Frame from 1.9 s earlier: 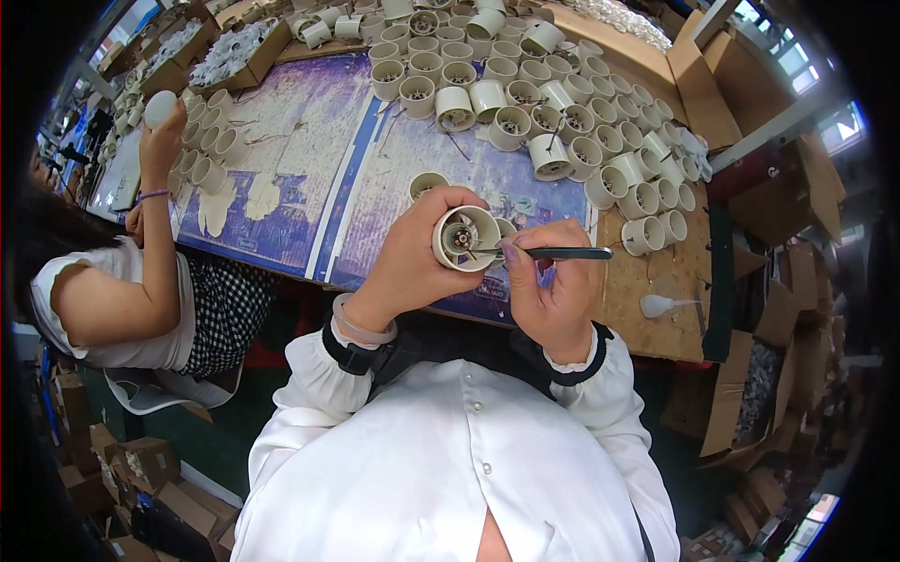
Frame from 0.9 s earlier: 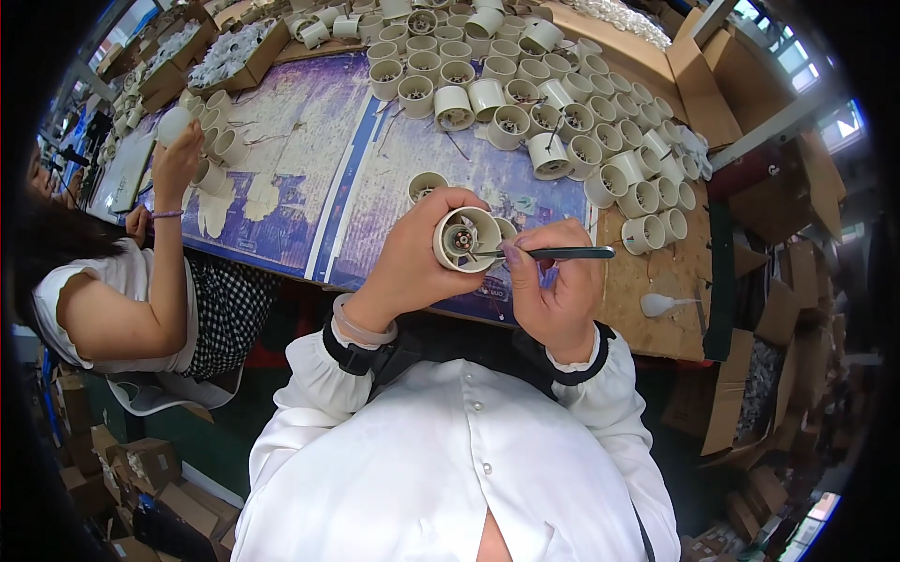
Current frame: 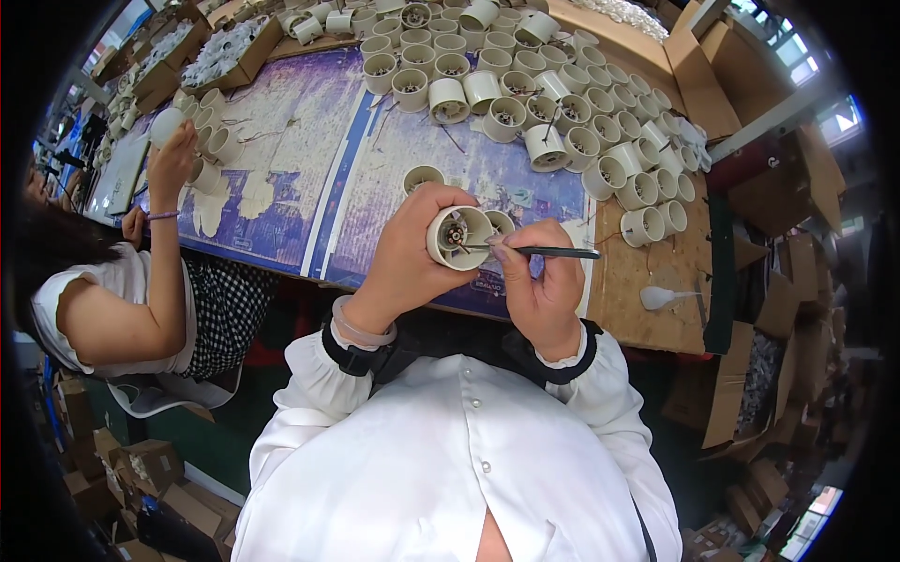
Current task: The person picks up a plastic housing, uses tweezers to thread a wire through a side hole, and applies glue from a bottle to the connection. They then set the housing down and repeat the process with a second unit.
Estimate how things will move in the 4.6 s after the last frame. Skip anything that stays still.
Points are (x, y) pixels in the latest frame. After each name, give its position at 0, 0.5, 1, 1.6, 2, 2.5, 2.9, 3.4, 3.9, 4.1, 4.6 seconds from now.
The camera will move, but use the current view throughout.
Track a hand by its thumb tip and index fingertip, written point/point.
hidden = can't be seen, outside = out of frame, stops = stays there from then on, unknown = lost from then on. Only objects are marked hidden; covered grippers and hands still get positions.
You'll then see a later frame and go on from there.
cream cylindrical housing with wires: (460, 237) (460, 236) (461, 235) (354, 197) (333, 204) (340, 212) (349, 218) (369, 181) (382, 182) (389, 188) (391, 192)
dark teal tweezers: (537, 250) (547, 248) (538, 258) (579, 211) (549, 218) stops
small white glue bottle: (658, 298) (658, 298) (658, 298) (658, 298) (658, 298) (656, 297) (592, 264) (556, 223) (576, 238) (570, 249) (561, 248)
left hand: (479, 258)/(469, 205) (480, 260)/(469, 205) (482, 262)/(469, 206) (403, 217)/(377, 166) (371, 216)/(349, 172) (372, 222)/(353, 174) (386, 231)/(357, 187) (417, 203)/(376, 151) (407, 216)/(383, 156) (408, 224)/(388, 159) (411, 228)/(392, 162)
right hand: (503, 243)/(513, 240) (511, 243)/(522, 233) (501, 247)/(513, 241) (586, 232)/(592, 230) (602, 306)/(613, 294) (635, 291)/(649, 283) (575, 271)/(568, 243) (544, 233)/(542, 208) (576, 239)/(570, 225) (557, 251)/(566, 237) (544, 254)/(557, 238)

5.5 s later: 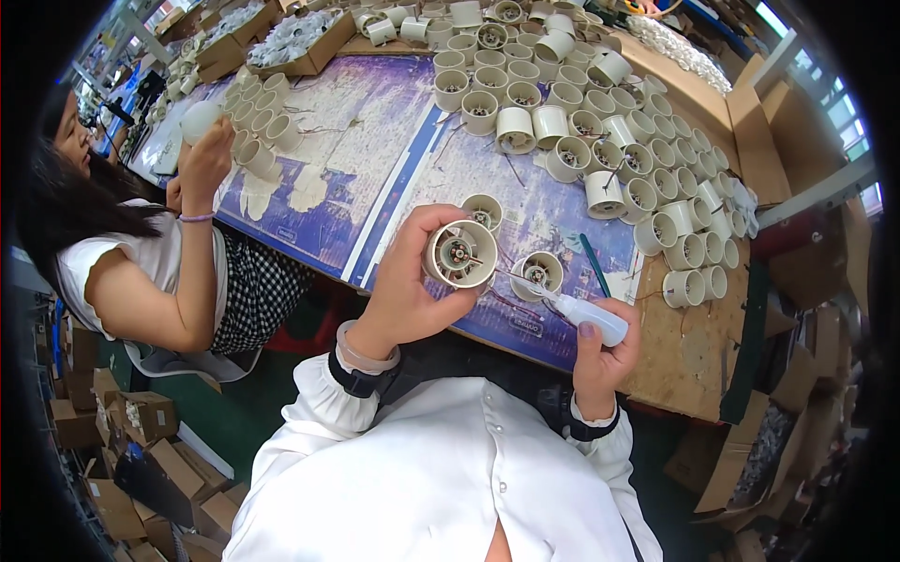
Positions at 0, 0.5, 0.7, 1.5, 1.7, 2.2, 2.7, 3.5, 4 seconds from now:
cream cylindrical housing with wires: (461, 254) (464, 265) (464, 268) (462, 269) (462, 270) (461, 272) (461, 274) (398, 244) (360, 209)
small white glue bottle: (589, 318) (587, 326) (585, 332) (576, 349) (577, 350) (575, 355) (567, 363) (631, 331) (638, 326)
left hand: (469, 283)/(461, 219) (469, 295)/(463, 227) (471, 296)/(465, 229) (479, 301)/(463, 235) unknown
right hand: (578, 322)/(596, 306) (575, 330)/(597, 314) (569, 337)/(597, 321) (550, 359)/(590, 335) (551, 360)/(591, 337) (550, 365)/(590, 343) (546, 377)/(584, 352) (637, 341)/(634, 315) (653, 333)/(640, 310)

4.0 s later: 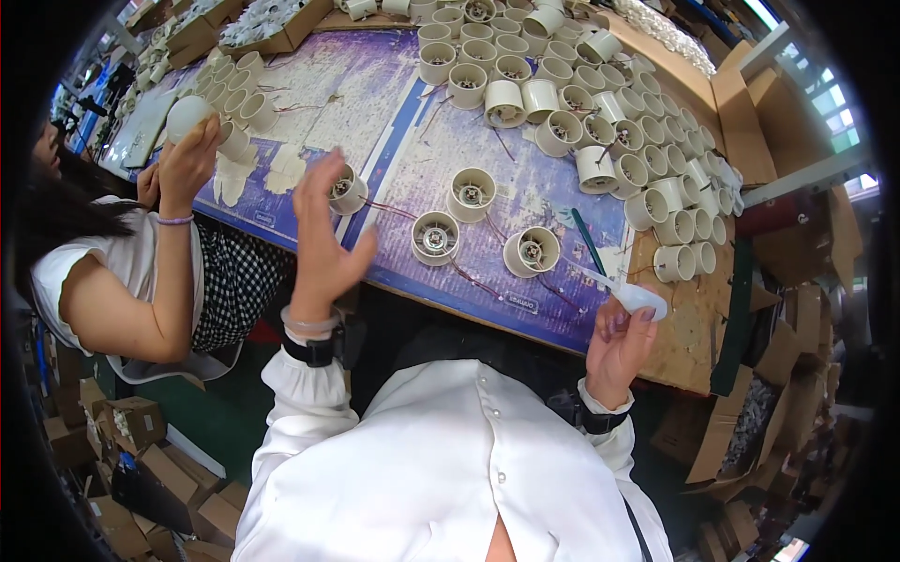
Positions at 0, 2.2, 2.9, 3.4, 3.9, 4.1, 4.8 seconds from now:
small white glue bottle: (637, 301) (580, 298) (579, 304) (577, 312) (575, 317) (574, 322) (572, 327)
left hand: (369, 222)/(341, 165) (458, 277)/(428, 205) (465, 283)/(435, 212) (467, 284)/(439, 218) stops
right hand: (651, 307)/(637, 284) (571, 303)/(582, 282) (571, 312)/(584, 288) (563, 325)/(584, 299) (553, 328)/(584, 305) (547, 334)/(583, 311) (550, 339)/(580, 314)

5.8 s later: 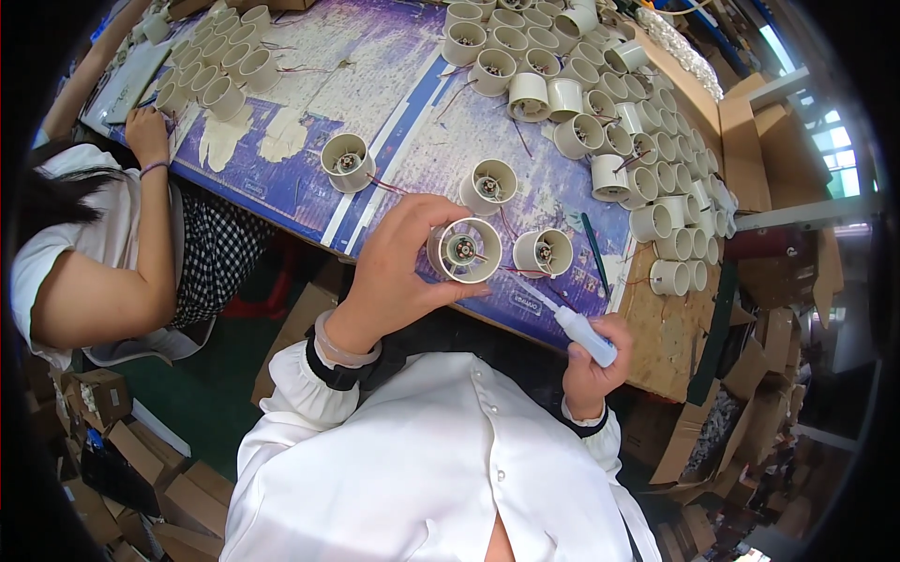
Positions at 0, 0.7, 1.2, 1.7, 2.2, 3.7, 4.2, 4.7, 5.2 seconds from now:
small white glue bottle: (584, 336) (644, 314) (637, 318) (601, 294) (593, 291) (595, 304) (597, 313) stops
cream cylindrical housing with wires: (465, 251) (360, 203) stops
cream cylindrical housing with wires: (491, 185) (491, 185) (475, 180) (453, 201) (456, 210) (474, 235) stops
left hand: (478, 287)/(464, 215) (380, 222)/(362, 167) (473, 210)/(486, 142) (477, 245)/(457, 162) (482, 253)/(460, 174) (480, 267)/(475, 197) (484, 273)/(474, 201) (485, 275)/(473, 202) unknown
right hand: (564, 346)/(593, 321) (655, 324)/(645, 297) (645, 329)/(637, 300) (605, 300)/(603, 278) (593, 295)/(595, 277) (588, 314)/(600, 290) (585, 328)/(603, 298) (586, 332)/(604, 300) (579, 325)/(604, 306)

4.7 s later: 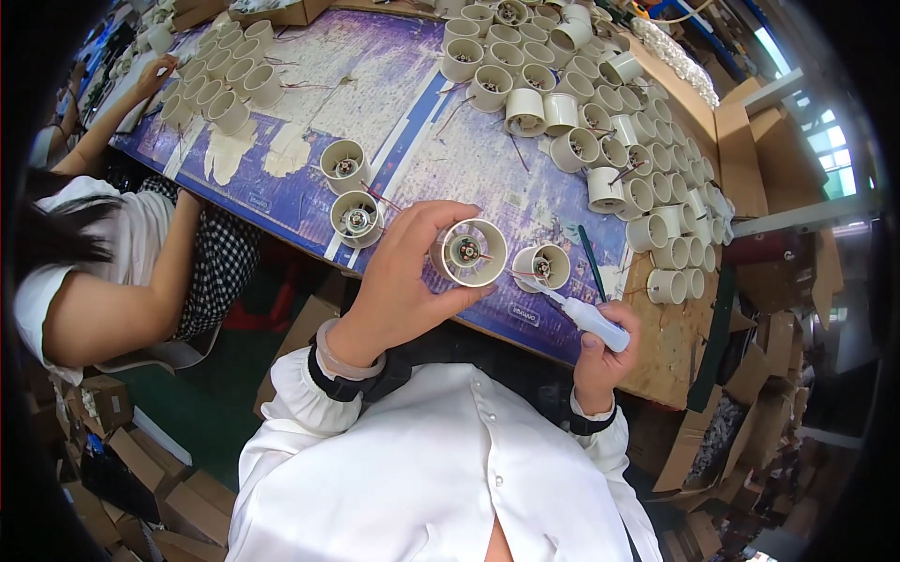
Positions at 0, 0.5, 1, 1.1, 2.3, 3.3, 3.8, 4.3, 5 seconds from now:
small white glue bottle: (595, 323) (592, 326) (589, 331) (589, 331) (589, 331) (640, 333) (631, 338) (609, 336) (607, 334)
cream cylindrical housing with wires: (471, 253) (470, 254) (469, 256) (468, 256) (467, 257) (427, 179) stops
cream cylindrical housing with wires: (543, 268) (543, 268) (543, 268) (543, 268) (543, 268) (543, 268) (526, 253) (506, 247) (507, 250)
right hand: (582, 341)/(600, 310) (576, 335)/(600, 315) (565, 342)/(596, 320) (566, 344)/(596, 320) (565, 343)/(596, 319) (644, 340)/(641, 318) (636, 345)/(633, 322) (604, 342)/(612, 324) (597, 339)/(608, 324)

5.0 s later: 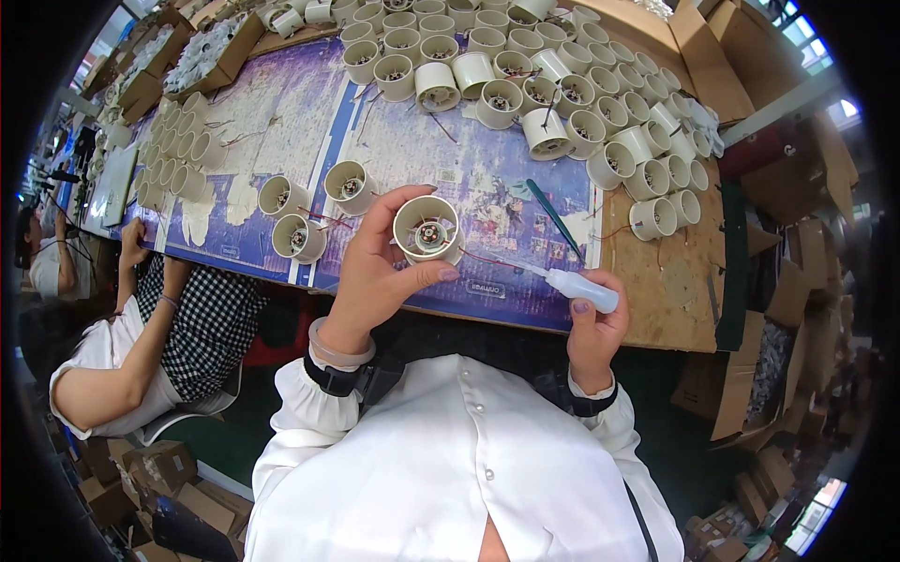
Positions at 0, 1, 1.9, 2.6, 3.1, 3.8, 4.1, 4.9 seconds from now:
small white glue bottle: (582, 289) (581, 292) (577, 308) (572, 319) stops
cream cylindrical housing with wires: (427, 230) (438, 245) (434, 243) (437, 245) stops
left hand: (455, 276)/(426, 191) (474, 285)/(437, 212) (471, 285)/(435, 211) (466, 286)/(436, 209) (468, 286)/(437, 213) stops
right hand: (569, 298)/(582, 278) (570, 300)/(580, 279) (546, 322)/(579, 296) (545, 327)/(576, 307) (543, 330)/(573, 314) (540, 331)/(572, 310) stops

